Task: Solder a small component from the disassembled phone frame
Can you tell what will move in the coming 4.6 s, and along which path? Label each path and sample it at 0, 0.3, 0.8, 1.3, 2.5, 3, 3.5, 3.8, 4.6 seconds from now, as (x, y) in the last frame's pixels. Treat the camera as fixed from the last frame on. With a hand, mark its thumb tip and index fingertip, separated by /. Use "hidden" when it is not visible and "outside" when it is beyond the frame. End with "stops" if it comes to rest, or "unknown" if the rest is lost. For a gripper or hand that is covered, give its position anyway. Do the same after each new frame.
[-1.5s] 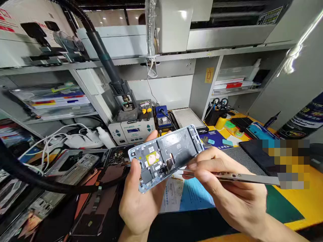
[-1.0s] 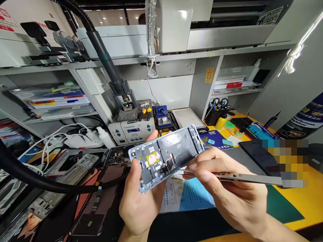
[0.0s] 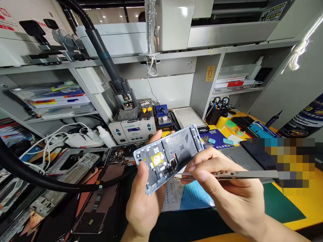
disassembled phone frame: (169, 159) (169, 158) (168, 158) (169, 158) hidden hidden hidden (166, 152) (173, 152)
metal tweezers: (229, 175) (227, 175) (227, 176) (228, 178) (207, 160) (209, 145) (221, 150) (208, 145) (229, 159)
right hand: (196, 174)/(193, 180) (191, 172)/(188, 180) (189, 172)/(189, 182) (189, 174)/(189, 182) (195, 167)/(189, 171) (199, 146)/(190, 149) (201, 145)/(193, 142) (196, 144)/(184, 143) (196, 159)/(197, 165)

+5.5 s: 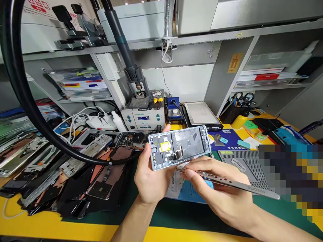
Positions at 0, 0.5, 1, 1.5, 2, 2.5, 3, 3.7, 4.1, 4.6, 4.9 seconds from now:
metal tweezers: (227, 182) (226, 181) (226, 180) (227, 179) (227, 179) (227, 188) (227, 189) (229, 185) (230, 183) (232, 185) (232, 185)
right hand: (189, 172)/(186, 172) (187, 173)/(184, 175) (187, 173)/(184, 175) (189, 171)/(187, 172) (189, 171)/(187, 172) (189, 177)/(184, 176) (190, 176)/(184, 175) (190, 174)/(186, 172) (193, 172)/(188, 171) (195, 172)/(189, 171) (196, 171)/(190, 171)

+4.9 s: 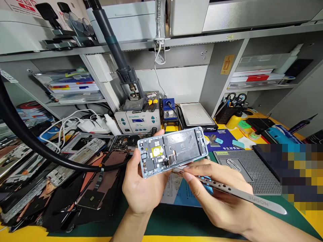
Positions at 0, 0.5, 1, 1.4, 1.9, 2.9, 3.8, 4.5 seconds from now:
disassembled phone frame: (173, 151) (172, 150) (152, 141) (149, 141) (146, 140) (160, 169) (171, 169) (171, 169)
metal tweezers: (227, 190) (226, 185) (214, 146) (195, 152) (180, 170) (209, 133) (202, 136) (222, 136)
small yellow flex cable: hidden hidden (175, 172) (175, 172) (175, 172) (190, 147) (188, 154) (175, 135)
left hand: (136, 145)/(160, 131) (135, 144)/(159, 130) (120, 139)/(142, 126) (117, 139)/(139, 126) (117, 138)/(137, 126) (137, 159)/(146, 150) (191, 158)/(185, 166) (174, 136)/(175, 141)
right hand: (191, 175)/(184, 177) (190, 172)/(186, 175) (193, 157)/(194, 158) (180, 153)/(189, 165) (181, 175)/(189, 182) (206, 159)/(204, 159) (192, 153)/(197, 159) (216, 141)/(221, 143)

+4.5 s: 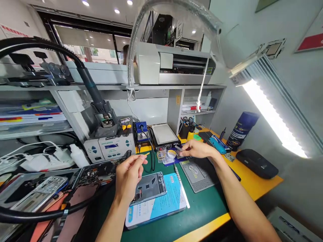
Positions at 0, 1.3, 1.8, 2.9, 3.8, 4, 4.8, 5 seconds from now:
disassembled phone frame: (146, 188) (146, 188) (146, 188) (146, 188) (153, 186) (152, 186) (147, 186) (148, 183)
small yellow flex cable: (147, 154) hidden hidden hidden (144, 168) (141, 167) hidden hidden
soldering iron: (144, 131) hidden (160, 122) (181, 163) (182, 160) stops
left hand: (146, 155)/(147, 159) (116, 152)/(123, 153) (135, 152)/(137, 159) (163, 179)/(162, 192) (141, 166)/(142, 171) (139, 166)/(139, 171) (126, 171)/(128, 171) (125, 172)/(127, 172)

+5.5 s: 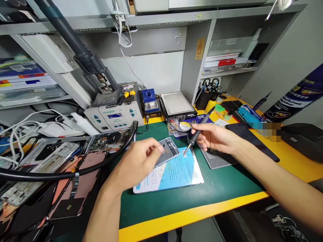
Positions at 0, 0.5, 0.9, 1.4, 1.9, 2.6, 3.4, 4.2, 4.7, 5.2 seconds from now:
small yellow flex cable: hidden (173, 168) (175, 168) (178, 169) (182, 170) (185, 171) (171, 175) (165, 173) stops
soldering iron: (197, 132) (195, 135) (197, 133) (201, 130) (224, 153) (214, 148) (205, 136) (203, 139) (203, 144) (203, 145)
left hand: (159, 145)/(159, 154) (167, 163)/(161, 177) (166, 167)/(170, 173) (162, 183)/(170, 172) (160, 186)/(175, 170) (172, 179)/(178, 167) (162, 187)/(166, 180) (166, 190)/(168, 181) (168, 195)/(169, 184) (169, 195)/(169, 183)
right hand: (191, 125)/(193, 132) (187, 144)/(191, 148) (189, 137)/(194, 141) (191, 136)/(189, 138) (192, 170)/(186, 152) (190, 167)/(186, 156) (191, 140)/(186, 150) (183, 153)/(181, 151) (181, 157)/(181, 156) (180, 159)/(180, 158)

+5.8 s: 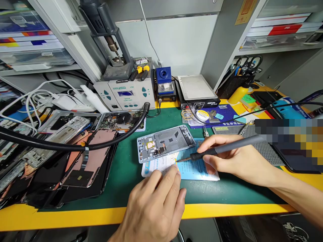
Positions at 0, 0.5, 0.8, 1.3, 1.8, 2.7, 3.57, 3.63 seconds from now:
soldering iron: (233, 146) (241, 167) (240, 173) (241, 175) (242, 173) (223, 132) (227, 133) (227, 133)
right hand: (200, 158)/(200, 155) (209, 170)/(203, 170) (211, 172)/(205, 175) (210, 173)/(204, 179) (212, 173)/(208, 179) (202, 148)/(198, 147) (199, 155)/(196, 151) (199, 154)/(195, 150)

